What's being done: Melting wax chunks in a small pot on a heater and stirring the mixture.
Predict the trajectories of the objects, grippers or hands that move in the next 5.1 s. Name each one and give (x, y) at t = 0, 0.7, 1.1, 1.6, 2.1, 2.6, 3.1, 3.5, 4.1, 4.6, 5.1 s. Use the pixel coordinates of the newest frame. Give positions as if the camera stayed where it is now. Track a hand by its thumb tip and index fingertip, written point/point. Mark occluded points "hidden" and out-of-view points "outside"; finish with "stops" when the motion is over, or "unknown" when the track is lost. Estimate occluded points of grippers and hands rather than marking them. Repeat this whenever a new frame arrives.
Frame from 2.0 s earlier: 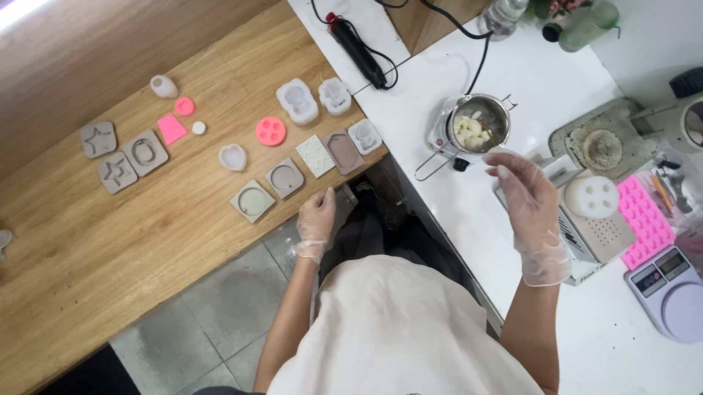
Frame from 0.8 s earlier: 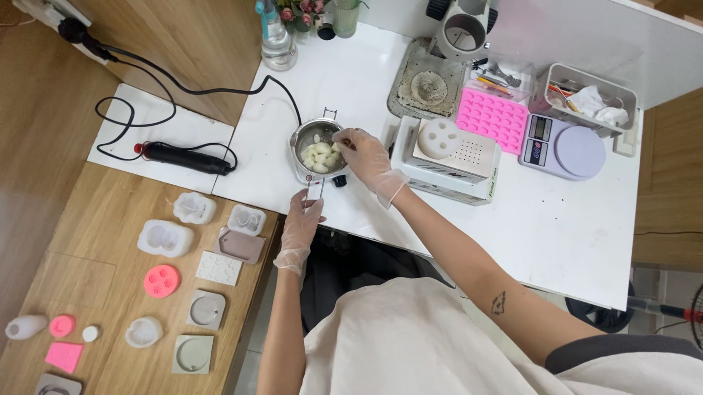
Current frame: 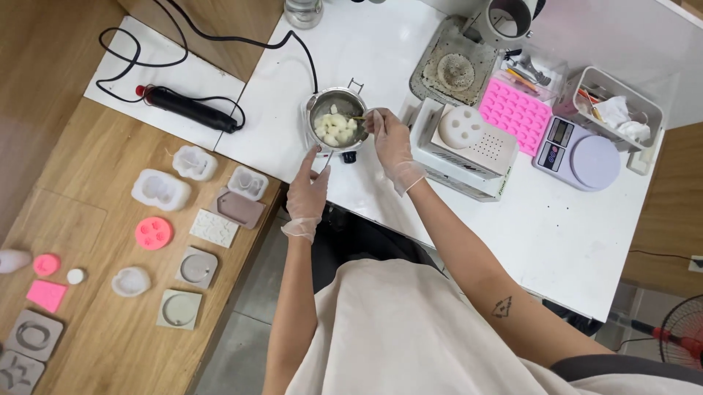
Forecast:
thin gold stirring spoon: (358, 118) (336, 137) (338, 129) (351, 131) (350, 135) (358, 135) (357, 137) (358, 136) (364, 115) (348, 130) (340, 134)
left hand: (328, 168)/(314, 149) (324, 170)/(314, 149) (324, 169)/(314, 149) (325, 170)/(316, 151) (322, 167)/(314, 146) (286, 176)/(305, 174) (300, 165)/(326, 156) (304, 165)/(333, 156) (283, 169)/(310, 163) (325, 169)/(317, 147) (322, 169)/(315, 149)
right hand: (376, 112)/(365, 118) (344, 146)/(341, 143) (334, 134)/(336, 133) (353, 126)/(356, 130) (354, 136)/(355, 133) (358, 139)/(357, 138) (361, 137)/(359, 139) (366, 135)/(360, 134) (371, 111)/(367, 107) (351, 131)/(351, 129) (344, 137)/(345, 133)

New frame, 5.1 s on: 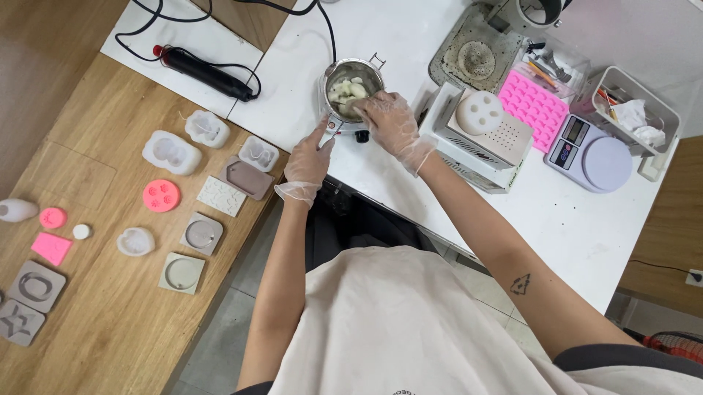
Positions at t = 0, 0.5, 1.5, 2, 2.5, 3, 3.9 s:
thin gold stirring spoon: (354, 104) (352, 105) (365, 98) (378, 89) (385, 79) stops
black corded heat gun: (203, 72) (203, 72) (203, 72) (203, 72) (216, 54) (221, 38) (246, 26)
left hand: (332, 141)/(326, 119) (331, 141)/(326, 119) (334, 144)/(329, 123) (335, 139)/(306, 115) (239, 65)/(242, 60) (232, 51)/(219, 19) (301, 26)/outside
right hand: (358, 108)/(359, 105) (356, 108)/(351, 101) (377, 93)/(379, 93) (395, 87)/(408, 87) (417, 121)/(413, 128) (420, 155)/(408, 157) (304, 119)/(312, 30)

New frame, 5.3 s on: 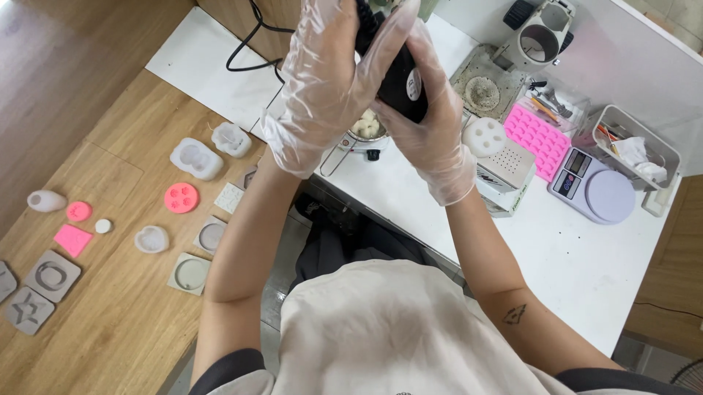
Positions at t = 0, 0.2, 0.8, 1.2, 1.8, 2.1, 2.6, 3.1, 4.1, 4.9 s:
black corded heat gun: (395, 71) (393, 69) (383, 67) (378, 72) (393, 74) (394, 70) (390, 74) (382, 76) stops
left hand: (414, 24)/outside (418, 16)/(390, 5) (361, 78)/(334, 30) (332, 101)/(300, 56) (249, 76)/(231, 49) (252, 93)/(259, 71) (262, 105)/(271, 86) (253, 105)/(266, 87) (253, 110)/(269, 95) (251, 112)/(268, 99)
right hand: (365, 100)/(409, 43) (371, 92)/(400, 49) (370, 78)/(381, 50) (367, 75)/(381, 61) (380, 75)/(394, 68) (379, 74)/(393, 67) (376, 77)/(391, 73) (366, 82)/(381, 72) stops

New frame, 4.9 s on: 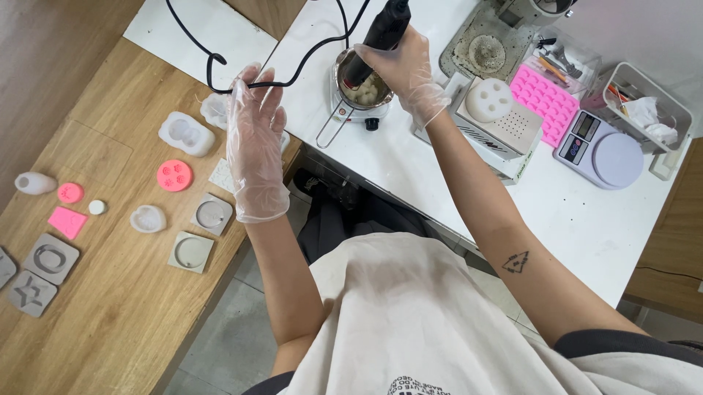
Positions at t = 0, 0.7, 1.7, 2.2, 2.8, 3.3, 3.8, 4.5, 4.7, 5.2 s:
black corded heat gun: (377, 43) (379, 43) (385, 46) (392, 46) (395, 47) (398, 46) (393, 46) (393, 45) (394, 41) (397, 33)
left hand: (237, 87)/(255, 70) (243, 88)/(260, 72) (247, 88)/(263, 73) (249, 88)/(265, 75) stops
right hand: (359, 50)/(375, 35) (362, 50)/(379, 34) (371, 54)/(385, 37) (378, 55)/(391, 34) (381, 55)/(394, 37) (382, 53)/(396, 35) (377, 52)/(392, 40) (378, 53)/(392, 38) (378, 48)/(392, 33) (381, 40)/(398, 26)

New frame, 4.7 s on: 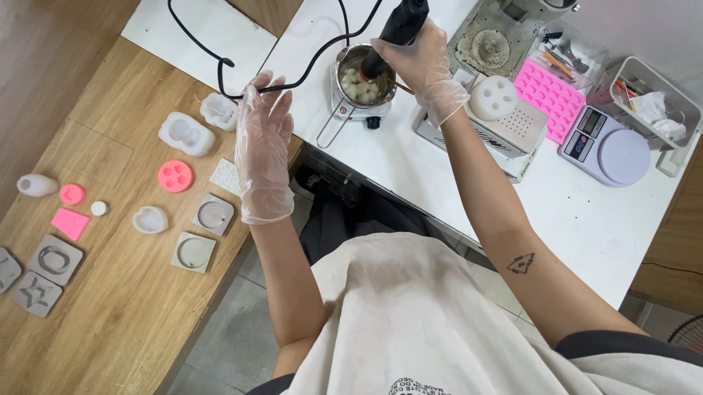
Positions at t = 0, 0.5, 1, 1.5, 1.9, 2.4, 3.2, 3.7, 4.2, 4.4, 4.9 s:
black corded heat gun: (394, 37) (397, 29) (396, 22) (387, 18) (387, 18) (394, 23) (385, 27) stops
right hand: (377, 45)/(393, 30) (381, 37)/(399, 22) (379, 37)/(399, 14) (372, 38)/(388, 10) (370, 29)/(387, 4) (376, 30)/(392, 8) (371, 31)/(389, 16) (372, 33)/(391, 19) stops

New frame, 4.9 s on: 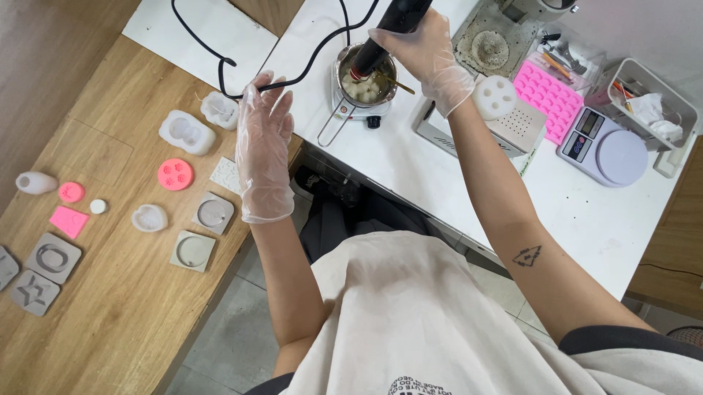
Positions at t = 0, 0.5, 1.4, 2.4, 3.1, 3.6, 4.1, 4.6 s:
right hand: (375, 35)/(393, 23) (376, 34)/(393, 21) (377, 35)/(395, 22) (376, 35)/(394, 22) (380, 35)/(396, 22) (380, 35)/(398, 18) (381, 34)/(398, 13) (375, 28)/outside

